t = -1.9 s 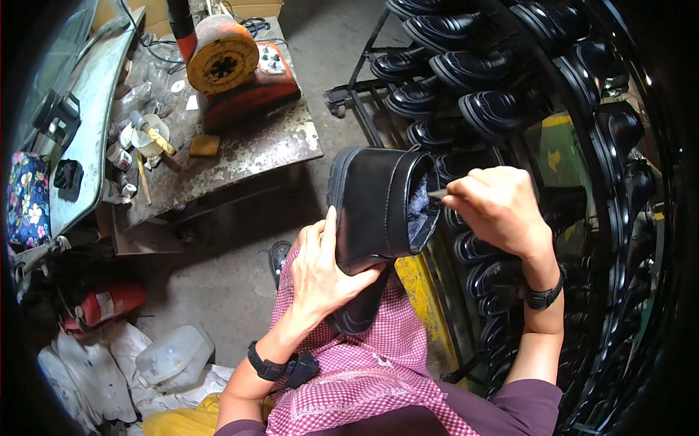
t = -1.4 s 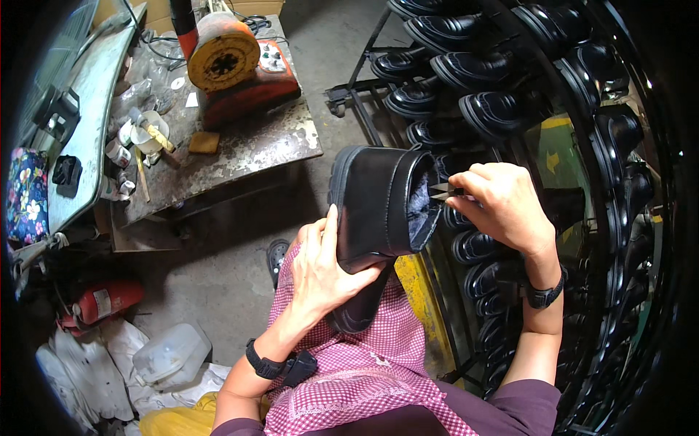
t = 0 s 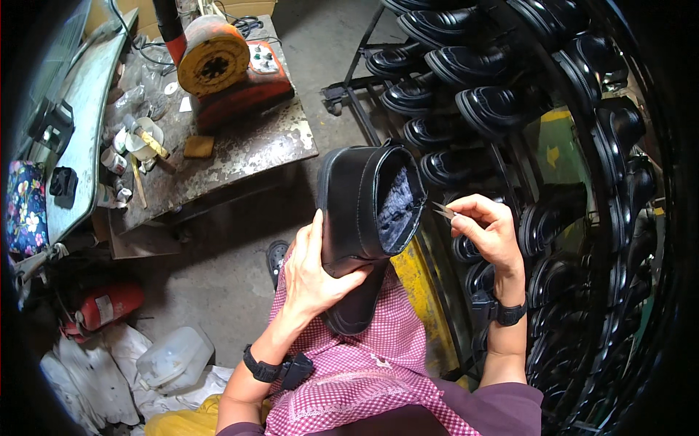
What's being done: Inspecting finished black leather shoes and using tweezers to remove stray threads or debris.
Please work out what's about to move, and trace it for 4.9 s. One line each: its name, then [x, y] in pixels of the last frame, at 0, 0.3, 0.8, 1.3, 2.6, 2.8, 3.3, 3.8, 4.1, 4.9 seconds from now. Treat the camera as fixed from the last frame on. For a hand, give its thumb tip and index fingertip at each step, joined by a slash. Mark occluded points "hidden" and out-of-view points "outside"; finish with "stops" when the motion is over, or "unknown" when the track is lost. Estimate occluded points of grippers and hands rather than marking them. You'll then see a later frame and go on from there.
black leather ankle boot: [366, 229] [368, 227] [364, 227] [361, 228] [358, 227] [346, 227] [323, 204] [336, 106] [348, 26] [366, 24]
small metal thread snips: [448, 213] [442, 213] [437, 208] [445, 194] [426, 191] [466, 169] [393, 241] hidden hidden hidden
right hand: [451, 220]/[448, 210] [448, 222]/[442, 211] [447, 210]/[451, 212] [445, 205]/[444, 192] [442, 201]/[449, 191] [461, 186]/[467, 168] [363, 267]/[383, 216] [363, 163]/[391, 124] [367, 80]/[398, 48] [375, 87]/[410, 60]

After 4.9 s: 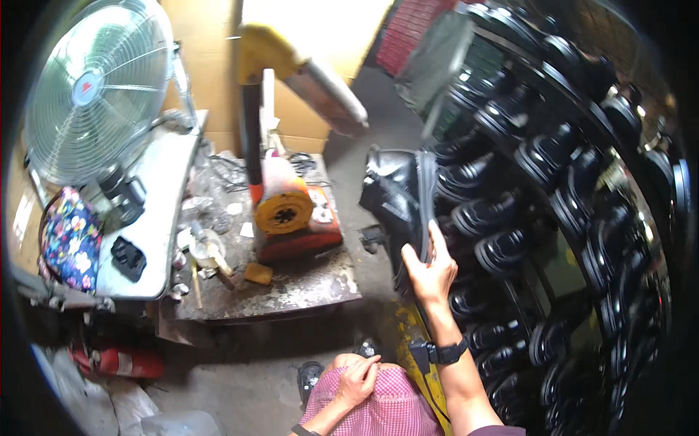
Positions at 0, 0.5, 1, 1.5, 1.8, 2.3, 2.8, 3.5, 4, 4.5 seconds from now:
black leather ankle boot: [404, 209] [522, 325] [545, 297] [536, 294] stops
black leather ankle boot: [557, 336] [557, 336] [557, 336] [553, 321] [552, 326] [543, 341] [493, 363] [410, 341] [372, 346] [373, 364]
small metal thread snips: hidden [525, 377] [552, 313] [525, 367] hidden hidden hidden [451, 389] [441, 360] [424, 317]
left hand: [375, 366]/[376, 358] [369, 365]/[373, 358] [360, 362]/[365, 355] outside unknown
right hand: [407, 250]/[434, 224] [508, 359]/[526, 347] [534, 307]/[529, 308] [553, 349]/[529, 349] [547, 343]/[533, 349] [527, 370]/[534, 362] [473, 425]/[459, 416] [436, 405]/[425, 386] [430, 385]/[414, 381] [429, 322]/[437, 308]

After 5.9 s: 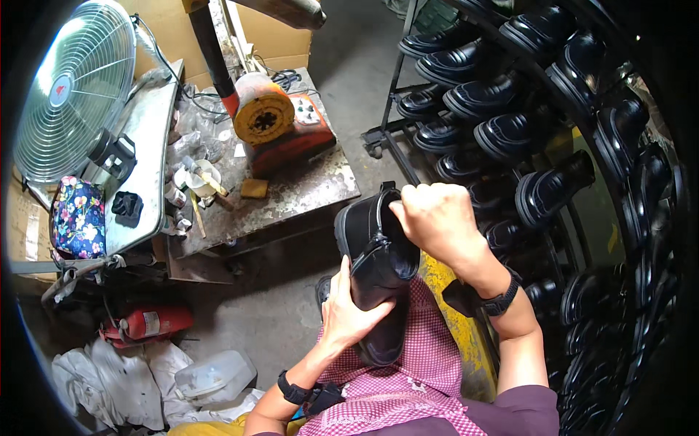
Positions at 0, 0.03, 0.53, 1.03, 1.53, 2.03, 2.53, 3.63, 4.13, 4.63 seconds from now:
black leather ankle boot: [377, 270] [375, 271] [372, 271] [378, 271] [376, 271] [379, 272] [381, 276] [395, 275] [389, 278] [386, 278]
small metal thread snips: [391, 209] [391, 210] [431, 209] [416, 211] [443, 197] [436, 232] [448, 265] [440, 262] [470, 236] [502, 250]
left hand: [387, 303]/[342, 256] [386, 303]/[340, 257] [381, 304]/[341, 254] [385, 306]/[340, 256] [383, 305]/[341, 256] [388, 307]/[342, 257] [390, 308]/[344, 260] [396, 315]/[359, 261] [391, 315]/[351, 262] [389, 313]/[348, 262]
right hand: [400, 208]/[413, 208] [398, 210]/[413, 210] [433, 216]/[436, 204] [427, 212]/[433, 207] [446, 207]/[445, 196] [416, 244]/[419, 233] [429, 271]/[433, 273] [449, 260]/[459, 255] [456, 249]/[463, 232] [470, 256]/[469, 261]

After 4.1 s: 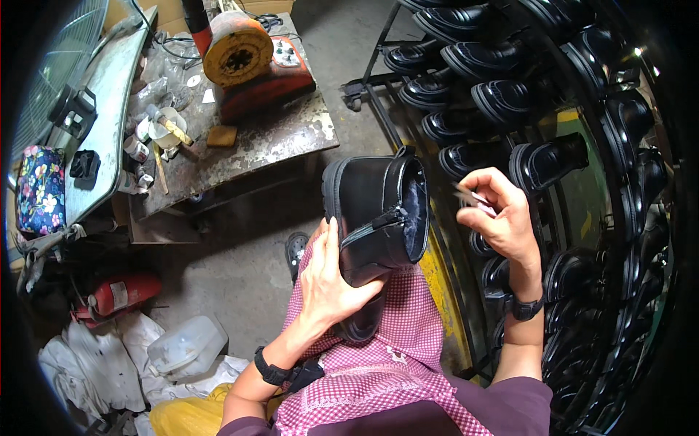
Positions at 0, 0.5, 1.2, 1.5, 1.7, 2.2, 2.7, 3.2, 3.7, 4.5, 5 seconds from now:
black leather ankle boot: [372, 238] [371, 239] [370, 238] [373, 240] [369, 238] [370, 240] [375, 240] [365, 240] [346, 252] [381, 202] [493, 202]
small metal thread snips: [471, 198] [503, 218] [505, 193] [435, 209] [440, 206] [436, 194] [427, 191] [479, 185] [454, 208] [443, 242] [509, 282]
left hand: [373, 280]/[331, 218] [371, 278]/[327, 218] [370, 280]/[327, 219] [373, 282]/[329, 221] [370, 280]/[327, 219] [378, 283]/[329, 222] [382, 283]/[335, 223] [368, 280]/[323, 220] [342, 282]/[341, 245] [389, 230]/[336, 185] [347, 225]/[350, 212]
right hand: [454, 211]/[463, 193] [468, 220]/[466, 226] [480, 194]/[470, 197] [412, 211]/[421, 219] [420, 206]/[432, 216] [429, 201]/[451, 190] [429, 198]/[444, 194] [475, 191]/[476, 185] [436, 208]/[419, 207] [424, 259]/[416, 217] [487, 276]/[486, 241]

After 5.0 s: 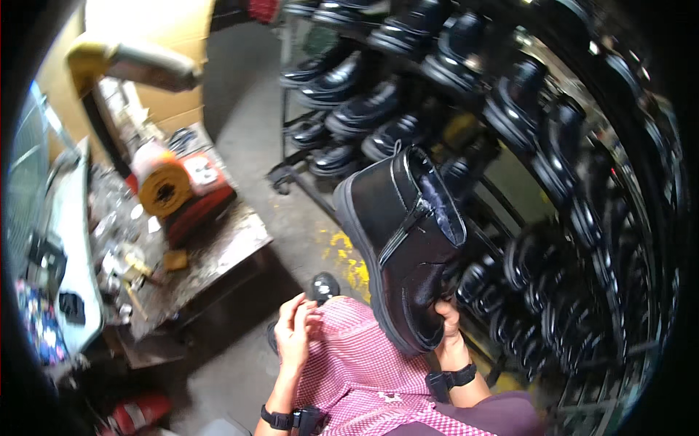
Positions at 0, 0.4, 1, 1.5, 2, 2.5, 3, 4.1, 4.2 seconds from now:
black leather ankle boot: [404, 249] [498, 251] [495, 201] stops
black leather ankle boot: [529, 252] [529, 252] [532, 256] [528, 257] [495, 284] [428, 264] [366, 260] [289, 282] [287, 283]
small metal thread snips: [467, 297] [513, 296] [523, 302] [504, 309] [479, 318] [446, 327] hidden [350, 320] [349, 321]
left hand: [302, 307]/[302, 294] [370, 317]/[371, 308] [356, 319]/[360, 312] [359, 319]/[362, 313] [381, 325]/[383, 310] [404, 344]/[390, 318] [359, 330]/[338, 304] [309, 321]/[262, 298] [306, 321]/[262, 299]
right hand: [439, 305]/[430, 273] [497, 287]/[502, 276] [519, 287]/[526, 287] [528, 275]/[516, 276] [488, 346]/[463, 328] [437, 345]/[415, 317] [397, 323]/[367, 313] [340, 337]/[333, 303] [339, 334]/[332, 303]

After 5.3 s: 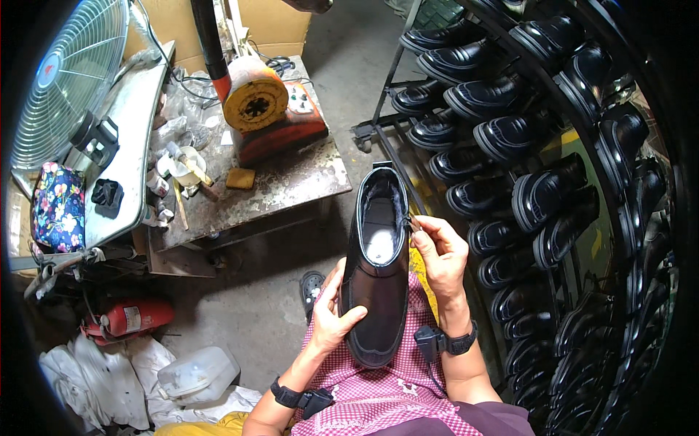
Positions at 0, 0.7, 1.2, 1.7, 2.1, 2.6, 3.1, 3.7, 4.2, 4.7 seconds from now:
black leather ankle boot: [377, 267] [375, 269] [368, 259] [376, 264] [377, 269] [375, 264] [363, 270] [368, 274] [263, 308] [298, 317]
small metal thread snips: [414, 223] [440, 214] [443, 224] [425, 195] [421, 204] [428, 236] [447, 205] [471, 207] [286, 183] hidden
left hand: [365, 310]/[346, 269] [364, 313]/[346, 270] [359, 308]/[319, 265] [364, 310]/[325, 267] [366, 314]/[328, 270] [365, 312]/[323, 269] [356, 299]/[325, 270] [370, 331]/[316, 278] [261, 353]/[243, 318] [302, 355]/[272, 320]
right hand: [412, 236]/[414, 218] [439, 223]/[426, 219] [443, 234]/[443, 222] [442, 208]/[440, 188] [436, 215]/[435, 199] [433, 244]/[448, 235] [449, 219]/[451, 205] [454, 210]/[450, 205] [266, 200]/[270, 186] [217, 161]/[220, 169]

